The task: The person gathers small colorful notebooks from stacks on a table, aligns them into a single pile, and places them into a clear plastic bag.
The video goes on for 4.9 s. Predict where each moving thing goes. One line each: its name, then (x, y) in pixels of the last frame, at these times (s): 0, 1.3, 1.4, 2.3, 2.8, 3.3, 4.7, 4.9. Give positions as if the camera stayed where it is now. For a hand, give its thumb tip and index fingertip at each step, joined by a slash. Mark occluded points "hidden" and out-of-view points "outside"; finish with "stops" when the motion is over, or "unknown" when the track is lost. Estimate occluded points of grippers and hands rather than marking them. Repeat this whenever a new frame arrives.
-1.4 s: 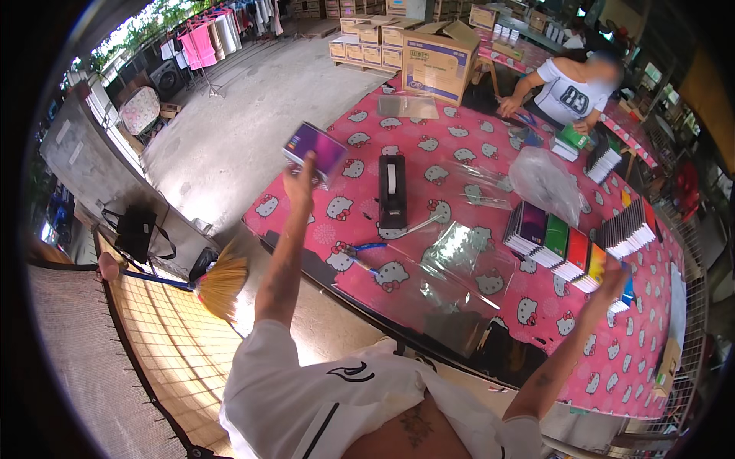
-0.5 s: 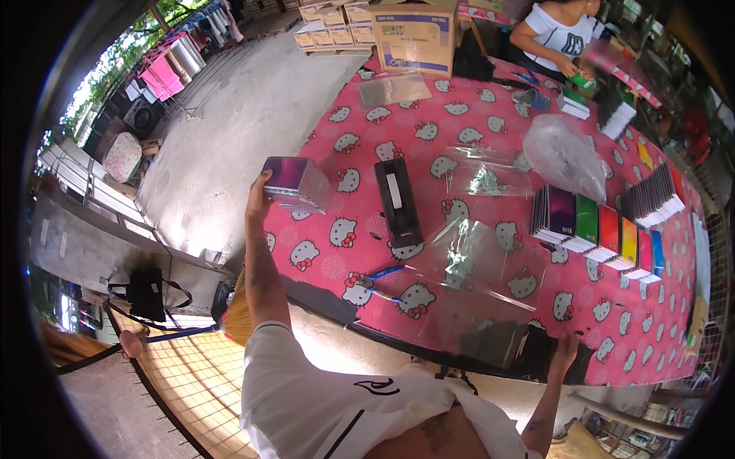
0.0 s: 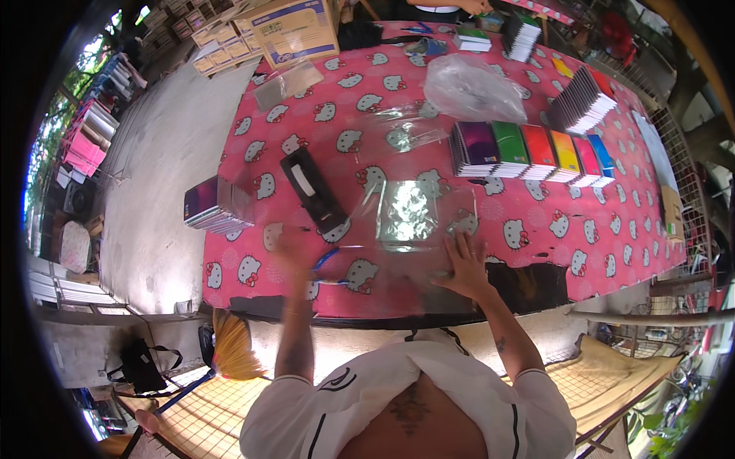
blue notebook: (601, 154) (607, 163) (596, 203) (578, 211) (568, 216) hidden hidden hidden
pink notebook: (586, 156) (598, 155) (592, 175) hidden hidden hidden hidden hidden
yellow notebook: (564, 151) (564, 151) (564, 151) (581, 243) (579, 240) (578, 248) hidden hidden
red notebook: (537, 146) (537, 146) (537, 146) (584, 222) (574, 237) (566, 241) hidden hidden
green notebook: (510, 143) (510, 143) (510, 143) (510, 143) (510, 143) (506, 140) (556, 234) hidden
red notebook: hidden hidden hidden (530, 143) (530, 143) (530, 143) (568, 229) (573, 236)
yellow notebook: hidden hidden hidden (561, 153) (561, 153) (561, 153) (585, 180) (565, 242)
left hand: (294, 230)/(281, 216) (583, 176)/(588, 165) (575, 194)/(582, 179) (563, 241)/(575, 234) (562, 267)/(572, 255) (507, 156)/(511, 143) (579, 172)/(579, 161) (572, 213)/(568, 212)
right hand: (434, 281)/(449, 236) (619, 179)/(619, 174) (605, 207)/(607, 204) (583, 222)/(585, 221) (579, 219)/(577, 216) (548, 181)/(550, 161) (575, 244)/(569, 234) (590, 200)/(596, 185)

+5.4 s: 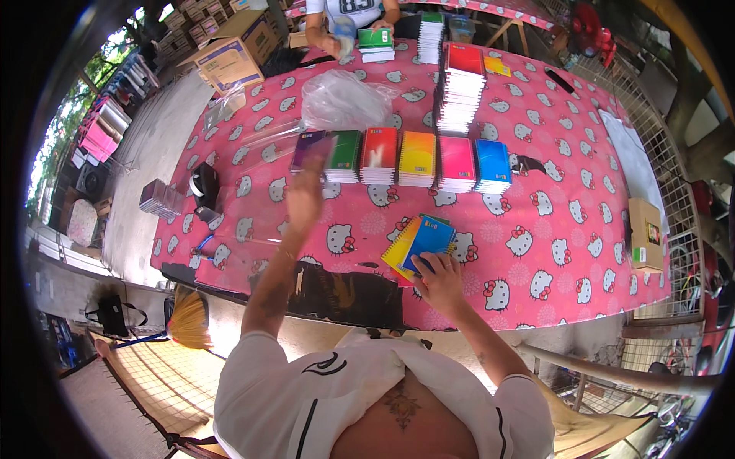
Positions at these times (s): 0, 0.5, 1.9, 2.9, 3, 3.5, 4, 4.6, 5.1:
bundle of assorted notebooks: hidden (406, 246) (360, 266) (364, 271) (364, 271) (251, 237) (267, 236) stops
purple notebook: (310, 150) (402, 238) hidden hidden hidden hidden hidden hidden hidden
left hand: (319, 183)/(322, 160) (399, 241)/(398, 232) (359, 284)/(347, 231) (365, 294)/(365, 249) (362, 295)/(362, 248) (242, 225)/(246, 227) (253, 218)/(257, 235) (247, 241)/(246, 244) (232, 234)/(234, 231)
right hand: (419, 273)/(417, 257) (409, 240)/(417, 234) (353, 280)/(385, 239) (353, 284)/(370, 256) (352, 285)/(369, 256) (292, 269)/(294, 229) (291, 233)/(295, 234) (291, 250)/(294, 243) (278, 240)/(279, 231)

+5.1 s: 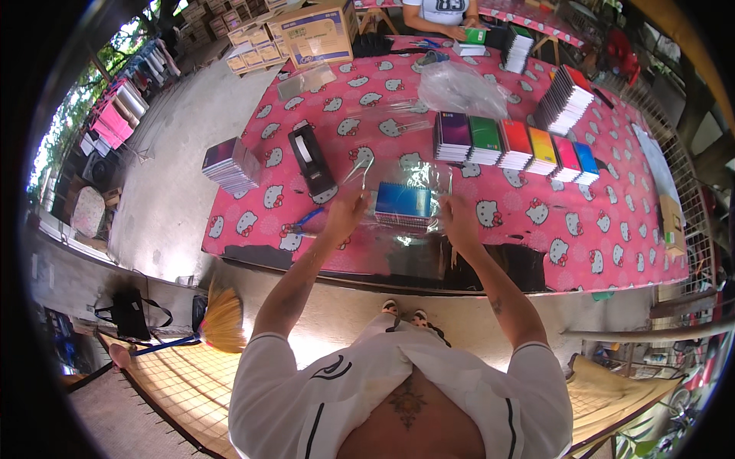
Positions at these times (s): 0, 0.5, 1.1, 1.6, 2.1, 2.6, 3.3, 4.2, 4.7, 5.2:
left hand: (365, 204)/(367, 200) (400, 169)/(399, 168) (405, 171)/(406, 164) (403, 207)/(405, 202) (403, 212)/(406, 200) (345, 212)/(334, 197) (313, 190)/(310, 191) (398, 211)/(398, 200) (306, 175)/(304, 174) (336, 186)/(338, 181)
right hand: (440, 209)/(441, 200) (391, 236)/(396, 214) (394, 235)/(395, 214) (394, 234)/(396, 212) (405, 223)/(409, 200) (408, 224)/(411, 204) (411, 224)/(413, 208) (421, 154)/(411, 173) (418, 197)/(414, 185) (391, 203)/(391, 183)

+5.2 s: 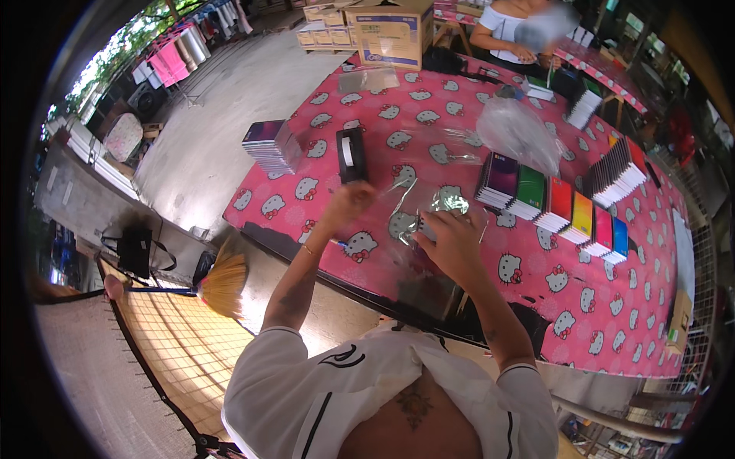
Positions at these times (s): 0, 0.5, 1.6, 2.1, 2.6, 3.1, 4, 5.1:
bundle of assorted notebooks: (434, 232) (437, 236) (437, 234) (436, 230) (434, 234) (434, 234) (448, 228) (440, 246)
clear plastic wrapper: (439, 220) (440, 227) (442, 222) (442, 220) (438, 224) (439, 228) (453, 224) (439, 232)
left hand: (370, 199)/(374, 194) (402, 202)/(418, 188) (428, 232)/(435, 211) (432, 220)/(433, 201) (350, 173)/(346, 172) (384, 185)/(380, 183) (437, 247)/(433, 198) (345, 173)/(344, 175)
right hand: (419, 236)/(425, 216) (480, 229)/(496, 206) (442, 235)/(443, 218) (444, 223)/(454, 202) (444, 222)/(452, 210) (444, 224)/(453, 210) (460, 254)/(463, 247) (452, 236)/(457, 220)

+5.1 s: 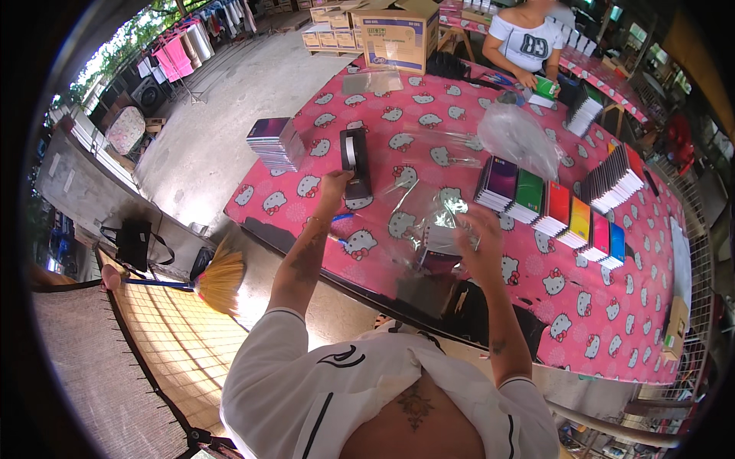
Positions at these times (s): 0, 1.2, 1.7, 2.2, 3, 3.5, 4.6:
bundle of assorted notebooks: (443, 243) (460, 245) (463, 250) (463, 256) (457, 248) (451, 249) (458, 250)
clear plastic wrapper: (443, 231) (463, 234) (472, 239) (468, 248) (459, 240) (454, 241) (461, 242)
left hand: (353, 170)/(351, 173) (431, 223)/(439, 224) (460, 225)/(460, 190) (438, 253)/(450, 237) (426, 200)/(420, 183) (355, 185)/(355, 184) (426, 201)/(431, 200)
right hand: (455, 235)/(461, 220) (485, 234)/(491, 219) (452, 253)/(457, 235) (448, 258)/(451, 232) (450, 242)/(455, 223) (448, 240)/(453, 223) (446, 245)/(444, 237)

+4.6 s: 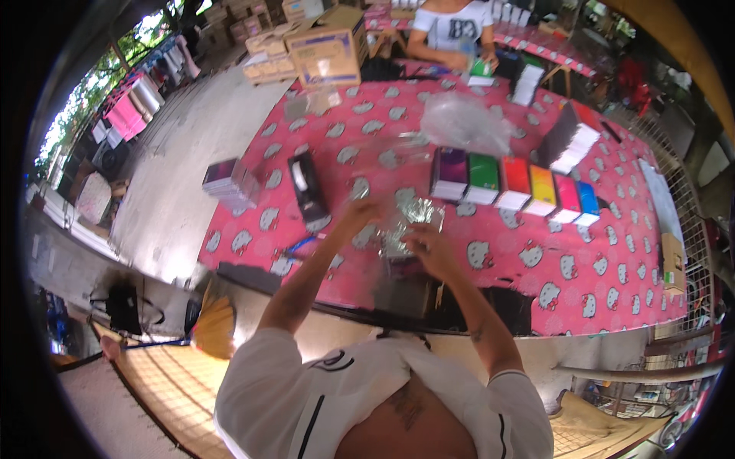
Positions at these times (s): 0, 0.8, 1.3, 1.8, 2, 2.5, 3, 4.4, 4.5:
bundle of assorted notebooks: (404, 249) (220, 153) (223, 164) (350, 137) stops
clear plastic wrapper: (405, 241) (220, 153) (223, 164) (350, 137) stops
blue notebook: (587, 199) (587, 199) (587, 199) (594, 198) (596, 199) (566, 275) (590, 273) (590, 273) hidden
pink notebook: (566, 192) (566, 192) (566, 192) (566, 192) (564, 192) (546, 250) (533, 275) hidden hidden
yellow notebook: (542, 185) (542, 185) (542, 185) (542, 185) (542, 185) (542, 185) (555, 205) (561, 276) (561, 276)
red notebook: (514, 176) (514, 176) (514, 176) (514, 176) (514, 176) (514, 176) (527, 178) (555, 271) (555, 271)
pink notebook: hidden hidden hidden hidden hidden (579, 194) (579, 194) (571, 194) (562, 190)
left hand: (378, 209)/(383, 206) (232, 155)/(215, 164) (245, 160)/(232, 163) (567, 232)/(575, 207) (563, 212)/(569, 207) (531, 272)/(539, 262) (511, 198)/(519, 186) (572, 211)/(580, 198) (567, 211)/(574, 199)
right hand: (407, 246)/(403, 238) (423, 268)/(435, 241) (411, 281)/(428, 252) (579, 224)/(584, 205) (592, 225)/(592, 210) (549, 266)/(546, 266) (559, 231)/(559, 220) (588, 225)/(588, 209) (588, 218)/(587, 207)

